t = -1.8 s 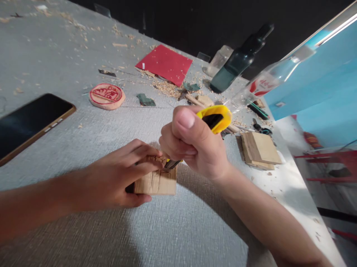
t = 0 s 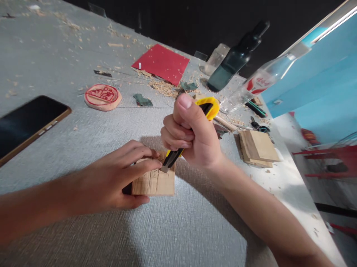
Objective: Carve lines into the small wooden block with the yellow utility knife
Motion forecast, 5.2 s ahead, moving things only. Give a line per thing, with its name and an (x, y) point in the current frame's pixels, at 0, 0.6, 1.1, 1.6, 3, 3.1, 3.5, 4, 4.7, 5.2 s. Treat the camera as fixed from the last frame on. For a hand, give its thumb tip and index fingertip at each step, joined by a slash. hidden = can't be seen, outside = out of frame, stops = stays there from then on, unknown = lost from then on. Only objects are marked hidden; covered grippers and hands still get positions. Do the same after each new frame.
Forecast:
yellow utility knife: (189, 134) (191, 134) (193, 136) (193, 137) (191, 132) (192, 132) (198, 129) (193, 130) (223, 171) (222, 173)
left hand: (147, 192)/(162, 167) (146, 196)/(160, 169) (143, 191)/(162, 170) (142, 191)/(163, 172) (143, 188)/(164, 173) (143, 186)/(163, 173) (141, 186)/(162, 173) (144, 189)/(162, 175) (145, 199)/(162, 172) (145, 205)/(162, 170)
right hand: (176, 84)/(190, 127) (180, 81)/(191, 126) (178, 87)/(192, 129) (169, 102)/(192, 134) (165, 110)/(194, 141) (163, 112)/(195, 143) (161, 122)/(198, 150) (163, 125)/(192, 155) (177, 164)/(182, 172) (184, 165)/(185, 172)

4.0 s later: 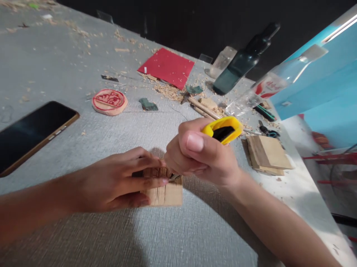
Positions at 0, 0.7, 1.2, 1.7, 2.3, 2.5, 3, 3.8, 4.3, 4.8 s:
yellow utility knife: (205, 145) (234, 184) (232, 184) (235, 188) (238, 183) (242, 187) (241, 191) (247, 233) (237, 229) (235, 213)
left hand: (149, 198)/(168, 183) (151, 209)/(168, 179) (150, 214)/(168, 178) (147, 199)/(164, 178) (147, 222)/(160, 177) (147, 228)/(160, 179) (148, 222)/(165, 188) (147, 230)/(164, 185) (148, 226)/(165, 185) (151, 223)/(161, 185)
right hand: (173, 139)/(203, 169) (184, 174)/(189, 182) (191, 174)/(192, 181) (192, 179)/(193, 188) (200, 171)/(192, 173) (190, 176)/(191, 179) (190, 176)/(185, 179) (185, 182)/(188, 196) (185, 191)/(181, 192) (183, 185)/(176, 184)

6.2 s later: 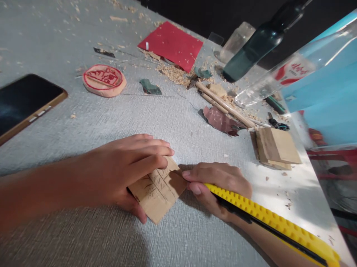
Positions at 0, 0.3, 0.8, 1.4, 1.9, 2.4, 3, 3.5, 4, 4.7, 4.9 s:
yellow utility knife: (260, 218) (257, 222) (259, 194) (252, 207) (256, 210) (254, 210) (261, 220) (267, 222) (261, 232) (251, 207) (252, 210)
left hand: (153, 215)/(166, 170) (153, 207)/(172, 167) (150, 208)/(173, 167) (151, 212)/(173, 166) (151, 211)/(174, 166) (149, 222)/(174, 167) (149, 213)/(172, 168) (148, 214)/(173, 169) (149, 211)/(172, 166) (149, 213)/(165, 174) (147, 220)/(166, 175)
right hand: (187, 183)/(182, 181) (185, 182)/(181, 183) (193, 178)/(188, 175) (185, 186)/(182, 181) (188, 186)/(184, 182) (189, 192)/(183, 183) (187, 184)/(183, 185) (187, 183)/(184, 186) (181, 190)/(179, 186) (185, 185)/(181, 179) (185, 186)/(180, 181)

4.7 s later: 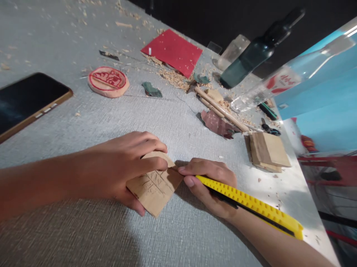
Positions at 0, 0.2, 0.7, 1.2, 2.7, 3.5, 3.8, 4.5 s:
yellow utility knife: (241, 200) (241, 203) (239, 191) (241, 187) (236, 156) (229, 173) (224, 167) (220, 161)
left hand: (147, 208)/(164, 172) (146, 215)/(164, 173) (145, 214)/(164, 175) (146, 210)/(165, 175) (146, 214)/(171, 164) (148, 215)/(173, 160) (148, 214)/(175, 156) (147, 212)/(175, 149)
right hand: (182, 182)/(179, 175) (183, 182)/(178, 177) (182, 176)/(185, 172) (186, 175)/(188, 172) (169, 173)/(176, 171) unknown

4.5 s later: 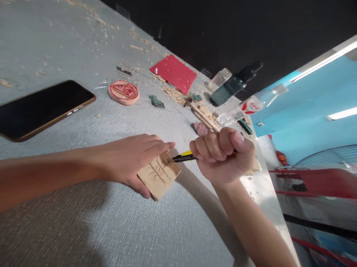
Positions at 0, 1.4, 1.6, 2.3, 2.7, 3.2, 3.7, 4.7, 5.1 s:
yellow utility knife: (208, 151) (211, 145) (211, 145) (208, 139) (216, 141) (219, 144) (217, 145) (221, 151) (220, 175)
left hand: (150, 198)/(175, 149) (150, 198)/(179, 146) (151, 199)/(180, 146) (148, 199)/(170, 161) (149, 198)/(171, 160) (149, 197)/(169, 163) (150, 200)/(169, 163) (153, 198)/(168, 163) (154, 190)/(163, 162)
right hand: (234, 130)/(230, 154) (223, 129)/(229, 151) (220, 126)/(230, 149) (218, 112)/(227, 141) (221, 119)/(229, 149) (213, 131)/(228, 159) (211, 132)/(225, 161) (196, 146)/(201, 166) (196, 164)/(189, 166)

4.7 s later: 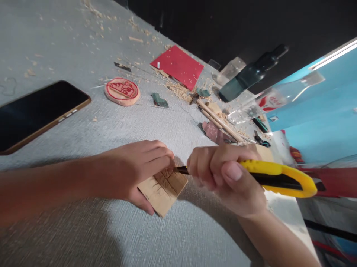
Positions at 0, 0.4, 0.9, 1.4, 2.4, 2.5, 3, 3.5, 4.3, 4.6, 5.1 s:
yellow utility knife: (248, 174) (241, 197) (229, 202) (235, 197) (239, 199) (239, 197) (240, 195) (239, 182) stops
left hand: (156, 215)/(172, 173) (157, 205)/(167, 172) (160, 209)/(167, 169) (159, 209)/(168, 170) (156, 201)/(169, 169) (155, 204)/(168, 170) (153, 206)/(169, 169) (155, 207)/(168, 169) (155, 203)/(170, 166) stops
right hand: (210, 165)/(216, 189) (207, 178)/(199, 181) (197, 184)/(190, 180) (198, 186)/(195, 181) (192, 184)/(188, 179) (196, 184)/(193, 180) (195, 181)/(191, 179) (191, 176)/(188, 174) stops

